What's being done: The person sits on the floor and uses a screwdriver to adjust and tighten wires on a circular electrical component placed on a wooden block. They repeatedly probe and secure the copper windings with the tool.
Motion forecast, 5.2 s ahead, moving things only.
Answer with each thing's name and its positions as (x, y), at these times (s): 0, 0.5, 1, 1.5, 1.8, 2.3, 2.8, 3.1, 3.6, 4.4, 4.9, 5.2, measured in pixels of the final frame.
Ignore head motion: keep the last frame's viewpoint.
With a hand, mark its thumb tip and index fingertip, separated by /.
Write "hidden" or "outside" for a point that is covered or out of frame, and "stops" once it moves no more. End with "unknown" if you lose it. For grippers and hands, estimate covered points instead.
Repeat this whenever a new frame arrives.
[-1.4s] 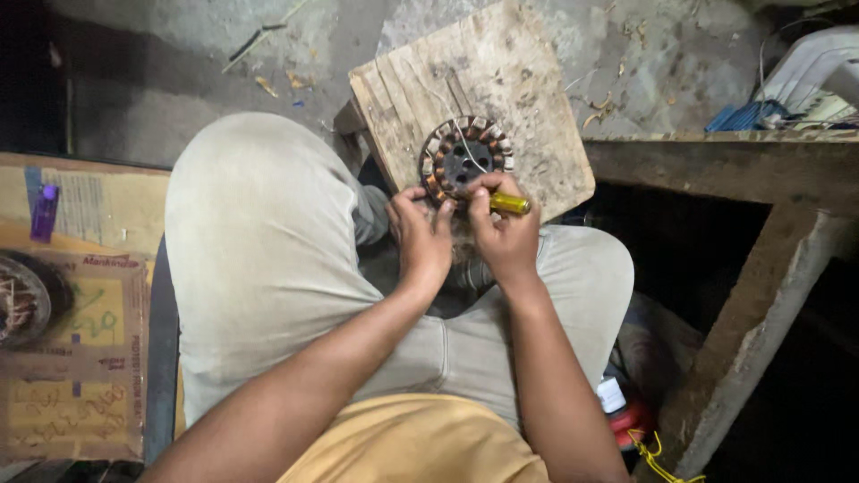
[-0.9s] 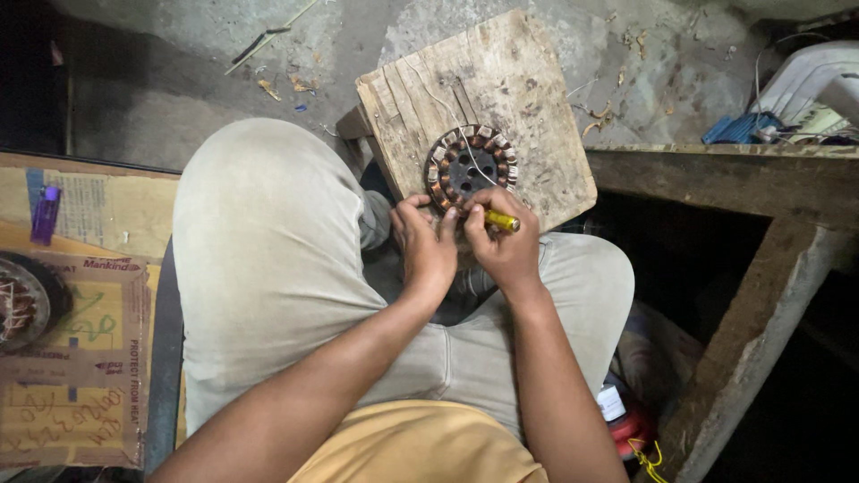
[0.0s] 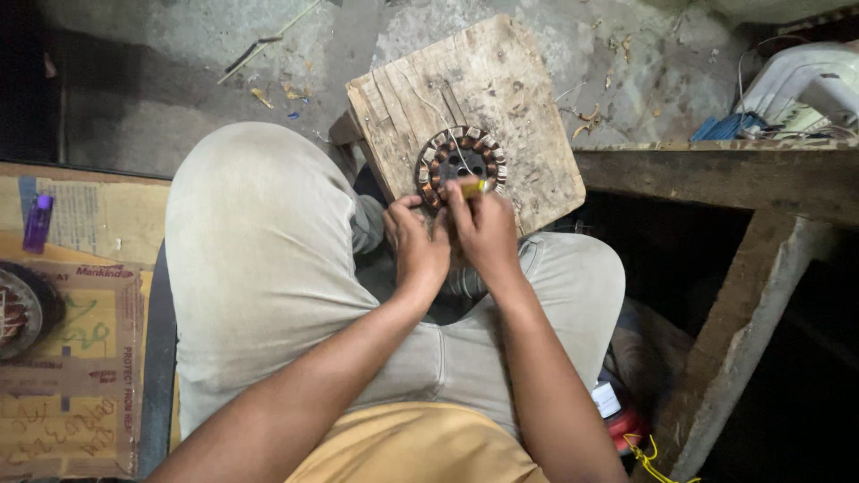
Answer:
yellow-handled screwdriver: (466, 190) (508, 182) (497, 174) (488, 156) (469, 180) (526, 178) (520, 202) (505, 209) (513, 218) (542, 236) (521, 193) (522, 189)
round stator with copper windings: (460, 168) (465, 166) (462, 168) (460, 172) (463, 169) (463, 175) (461, 177) (456, 170) (470, 175) (467, 168) (457, 212) (459, 210)
left hand: (443, 214)/(415, 199) (448, 208)/(417, 200) (446, 206)/(417, 199) (446, 209)/(417, 200) (443, 211)/(416, 199) (445, 209)/(416, 201) (444, 213)/(415, 202) (445, 207)/(412, 194) (466, 204)/(427, 188) (480, 220)/(445, 198) (423, 256)/(431, 248) (472, 229)/(485, 224)
right hand: (454, 183)/(452, 193) (492, 172)/(490, 177) (481, 167)/(482, 175) (468, 167)/(475, 171) (454, 194)/(466, 183) (509, 175)/(506, 176) (540, 204)/(525, 183) (523, 200)/(509, 181) (531, 209)/(522, 196) (542, 245)/(599, 204) (519, 217)/(534, 196) (516, 210)/(537, 187)

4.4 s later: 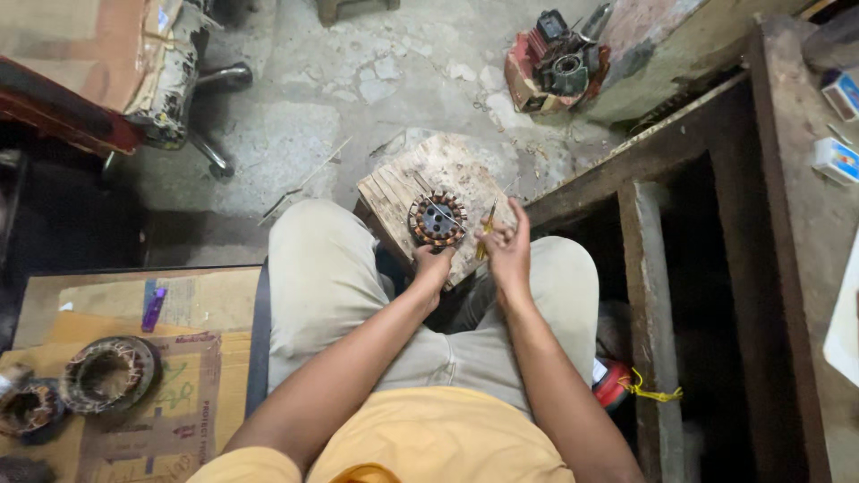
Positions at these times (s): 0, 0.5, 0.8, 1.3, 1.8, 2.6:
yellow-handled screwdriver: (486, 235) (473, 224) (470, 217) (469, 202) stops
round stator with copper windings: (438, 220) (429, 229) (429, 224) (423, 211) (433, 210) (432, 213)
left hand: (454, 248)/(430, 246) (416, 258)/(420, 255) (439, 232)/(446, 230) (445, 228)/(446, 223) (445, 213)/(447, 209) (465, 210)/(452, 230)
right hand: (482, 232)/(504, 201) (474, 235)/(478, 219) (469, 227)/(475, 210) (465, 223)/(469, 216) (459, 232)/(466, 225) (463, 234)/(465, 221)

